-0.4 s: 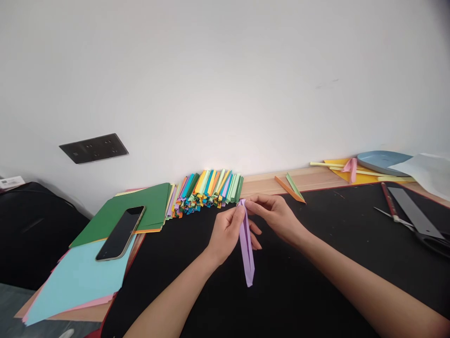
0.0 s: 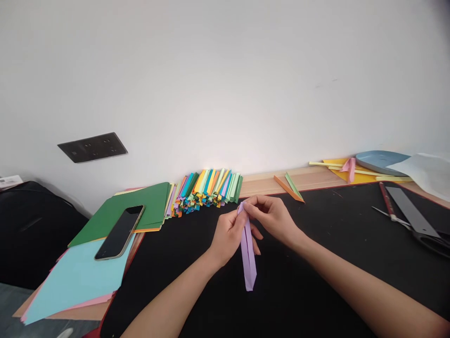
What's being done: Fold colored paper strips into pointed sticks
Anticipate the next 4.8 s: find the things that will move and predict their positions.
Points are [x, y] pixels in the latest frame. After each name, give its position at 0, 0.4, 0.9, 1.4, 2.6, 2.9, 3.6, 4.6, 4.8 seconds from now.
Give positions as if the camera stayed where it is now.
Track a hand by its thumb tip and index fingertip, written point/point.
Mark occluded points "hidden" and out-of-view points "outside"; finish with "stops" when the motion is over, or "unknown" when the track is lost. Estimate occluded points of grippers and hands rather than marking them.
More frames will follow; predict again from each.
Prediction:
purple paper strip: [247, 248] [235, 239] [236, 245] [238, 245] [232, 246] [237, 242] [237, 247] [233, 247] [233, 247]
left hand: [249, 209]/[254, 224] [243, 207]/[249, 223] [252, 214]/[253, 233] [252, 215]/[252, 240] [250, 219]/[252, 233] [254, 216]/[252, 231] [251, 214]/[252, 224] [250, 210]/[252, 227] [250, 210]/[252, 227]
right hand: [243, 204]/[245, 212] [250, 198]/[247, 212] [251, 210]/[241, 210] [254, 212]/[247, 217] [247, 210]/[246, 213] [246, 204]/[248, 210] [243, 208]/[245, 209] [247, 203]/[250, 217] [247, 204]/[249, 217]

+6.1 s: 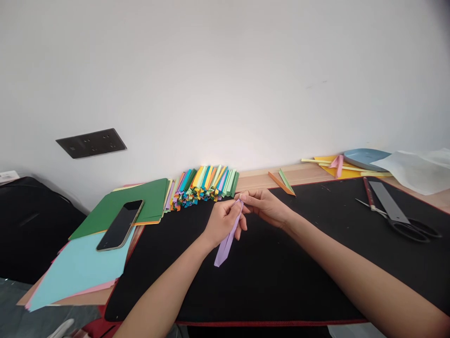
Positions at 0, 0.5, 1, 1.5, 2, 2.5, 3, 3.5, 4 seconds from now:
left hand: [244, 202]/[247, 215] [244, 203]/[248, 216] [242, 202]/[246, 214] [242, 201]/[245, 215] [243, 202]/[246, 213] [239, 195]/[247, 211] [239, 193]/[245, 214] [240, 195]/[244, 211] [247, 202]/[246, 213]
right hand: [241, 197]/[243, 207] [240, 197]/[246, 209] [238, 196]/[247, 207] [239, 195]/[246, 206] [238, 196]/[244, 205] [239, 195]/[242, 203] [238, 198]/[239, 201] [239, 196]/[238, 198] [239, 196]/[240, 206]

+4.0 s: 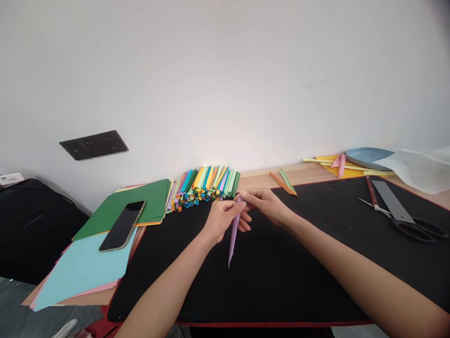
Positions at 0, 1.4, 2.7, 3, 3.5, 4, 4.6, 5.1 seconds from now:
purple paper strip: [235, 231] [238, 213] [249, 194] [248, 190] [265, 169] [278, 174] [294, 182] [294, 182]
dark green paper strip: [236, 183] [236, 183] [236, 183] [236, 183] [236, 183] [236, 183] [238, 182] [242, 166]
left hand: [248, 202]/[248, 214] [251, 204]/[255, 217] [249, 204]/[257, 217] [246, 201]/[255, 215] [250, 208]/[255, 214] [249, 208]/[252, 212] [238, 207]/[240, 203] [238, 198]/[236, 197]
right hand: [241, 196]/[241, 206] [242, 192]/[245, 202] [245, 187]/[247, 198] [244, 190]/[239, 195] [265, 176]/[264, 182] [276, 179]/[275, 175] [242, 197]/[237, 193] [247, 190]/[251, 192]

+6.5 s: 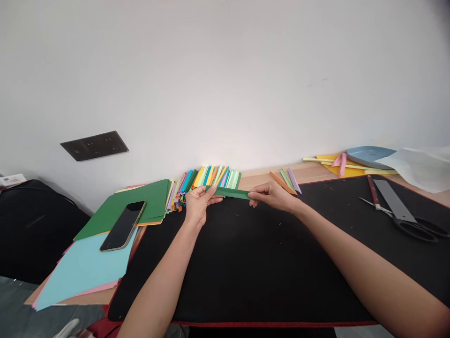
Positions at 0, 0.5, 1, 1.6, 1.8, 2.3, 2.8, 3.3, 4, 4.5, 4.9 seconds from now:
dark green paper strip: [231, 193] [236, 205] [232, 196] [235, 202] [235, 202] [225, 189] [245, 193] [247, 198] stops
left hand: [219, 187]/[214, 193] [241, 201]/[238, 203] [220, 188]/[215, 191] [241, 202]/[239, 202] [239, 201]/[238, 201] [213, 183]/[208, 187] [236, 194]/[240, 202] [237, 195]/[241, 203] [237, 195]/[243, 196] stops
right hand: [248, 196]/[251, 206] [241, 206]/[243, 217] [252, 197]/[251, 207] [241, 209]/[241, 214] [241, 208]/[242, 217] [252, 194]/[252, 201] [236, 206]/[235, 206] [235, 207]/[235, 207] [236, 205]/[237, 209] [239, 200]/[238, 200] [244, 195]/[243, 195]

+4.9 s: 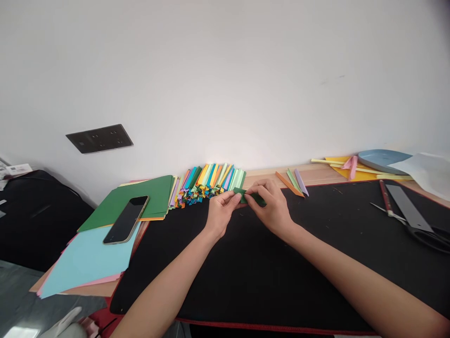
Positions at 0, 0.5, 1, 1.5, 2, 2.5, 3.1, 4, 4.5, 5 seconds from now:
dark green paper strip: [255, 199] [252, 205] [255, 215] [256, 215] [256, 214] [258, 215] [258, 214] [259, 218] [248, 206] [256, 214]
left hand: [245, 195]/[247, 197] [244, 195]/[243, 194] [243, 196]/[240, 196] [242, 195]/[239, 199] [242, 196]/[239, 200] [244, 197]/[240, 198] [242, 194]/[240, 199] [244, 196]/[238, 209] [235, 190]/[232, 202] [243, 195]/[235, 206]
right hand: [249, 195]/[248, 195] [243, 198]/[243, 194] [243, 200]/[245, 201] [242, 200]/[244, 202] [242, 199]/[245, 203] [243, 199]/[246, 203] [243, 199]/[247, 204] [242, 201]/[245, 204] [241, 208]/[238, 209] [241, 204]/[241, 203]

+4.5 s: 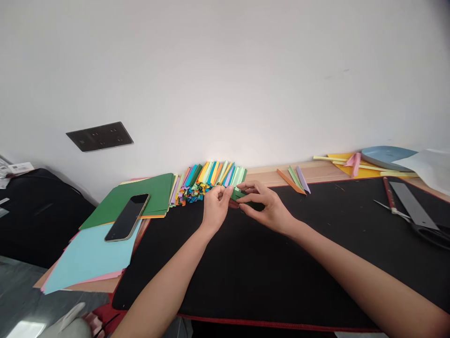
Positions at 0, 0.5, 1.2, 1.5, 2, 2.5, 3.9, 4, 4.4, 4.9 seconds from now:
dark green paper strip: [250, 204] [257, 211] [263, 214] [264, 217] [265, 212] [268, 216] [274, 227] [266, 231] [239, 216] [242, 219]
left hand: [236, 188]/[233, 199] [244, 193]/[236, 204] [243, 193]/[240, 207] [245, 195]/[238, 209] [244, 196]/[241, 207] [244, 196]/[240, 207] [249, 201]/[246, 211] [249, 198]/[247, 207] [249, 194]/[257, 209] [251, 195]/[254, 221]
right hand: [242, 205]/[239, 206] [242, 201]/[242, 200] [246, 198]/[250, 200] [244, 200]/[249, 201] [245, 193]/[251, 197] [249, 198]/[241, 185] [252, 200]/[248, 194] [252, 198]/[250, 192] [251, 191]/[255, 188] [251, 194]/[252, 190]

